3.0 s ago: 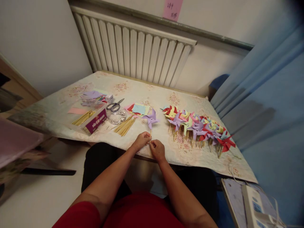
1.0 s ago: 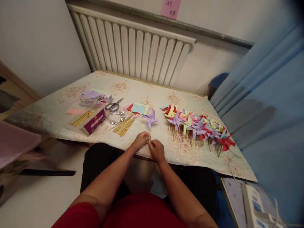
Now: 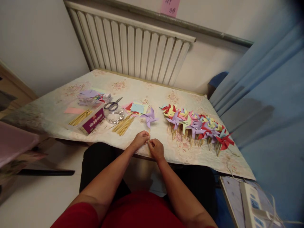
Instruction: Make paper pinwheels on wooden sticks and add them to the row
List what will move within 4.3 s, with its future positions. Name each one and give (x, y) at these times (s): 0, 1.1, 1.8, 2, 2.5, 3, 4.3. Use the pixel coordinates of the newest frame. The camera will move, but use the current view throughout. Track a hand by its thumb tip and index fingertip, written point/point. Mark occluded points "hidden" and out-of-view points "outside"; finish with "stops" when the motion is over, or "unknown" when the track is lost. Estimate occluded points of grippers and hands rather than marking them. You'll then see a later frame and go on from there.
purple paper pinwheel on a stick: (149, 117) (148, 118) (147, 118) (148, 118) (148, 118) (148, 118) (156, 122)
right hand: (150, 142)/(149, 144) (150, 142)/(149, 145) (151, 141)/(149, 143) (150, 141)/(149, 143) (149, 141)/(148, 144) (149, 141)/(148, 144) (153, 137)/(151, 138)

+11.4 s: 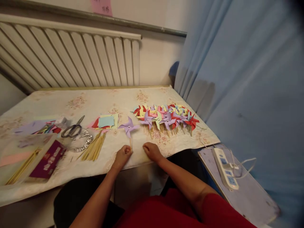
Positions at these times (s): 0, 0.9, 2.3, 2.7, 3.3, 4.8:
purple paper pinwheel on a stick: (129, 127) hidden (128, 112) stops
right hand: (145, 148)/(143, 149) (149, 147)/(149, 149) stops

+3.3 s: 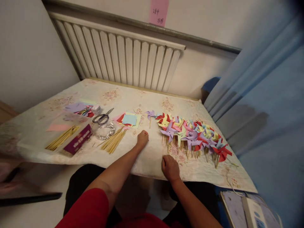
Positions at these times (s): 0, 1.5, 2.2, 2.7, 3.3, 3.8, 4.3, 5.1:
light blue paper square: (130, 119) (130, 119) (130, 119) (128, 119) (128, 118) (132, 118) (136, 120) (133, 128)
left hand: (147, 136)/(148, 136) (145, 148)/(145, 147) (142, 145)/(142, 145) (143, 146)/(142, 147) (143, 146)/(141, 147) (142, 146)/(142, 147) (137, 137)/(136, 139) (129, 130)/(132, 125)
right hand: (165, 159)/(163, 161) (165, 160)/(163, 159) (137, 125)/(137, 127) (126, 126)/(126, 122) (126, 123)/(127, 124) (135, 116)/(134, 117) (138, 118)/(142, 119) (136, 128)/(140, 130)

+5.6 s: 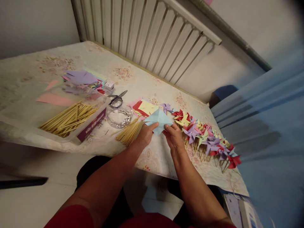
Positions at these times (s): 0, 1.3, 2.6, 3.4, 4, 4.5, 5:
light blue paper square: (159, 120) (160, 124) (161, 127) (171, 126) (173, 126) (171, 126) (169, 127)
left hand: (160, 122)/(159, 118) (160, 123)/(159, 120) (161, 124)/(162, 122) (161, 126)/(159, 120) (163, 133)/(167, 129) (166, 130)/(165, 132) (165, 129)/(162, 130)
right hand: (166, 125)/(166, 123) (172, 123)/(169, 126) (166, 129)/(166, 128) (174, 126)/(176, 125) (174, 127)/(176, 126) (173, 129)/(174, 126) (170, 129)/(170, 127)

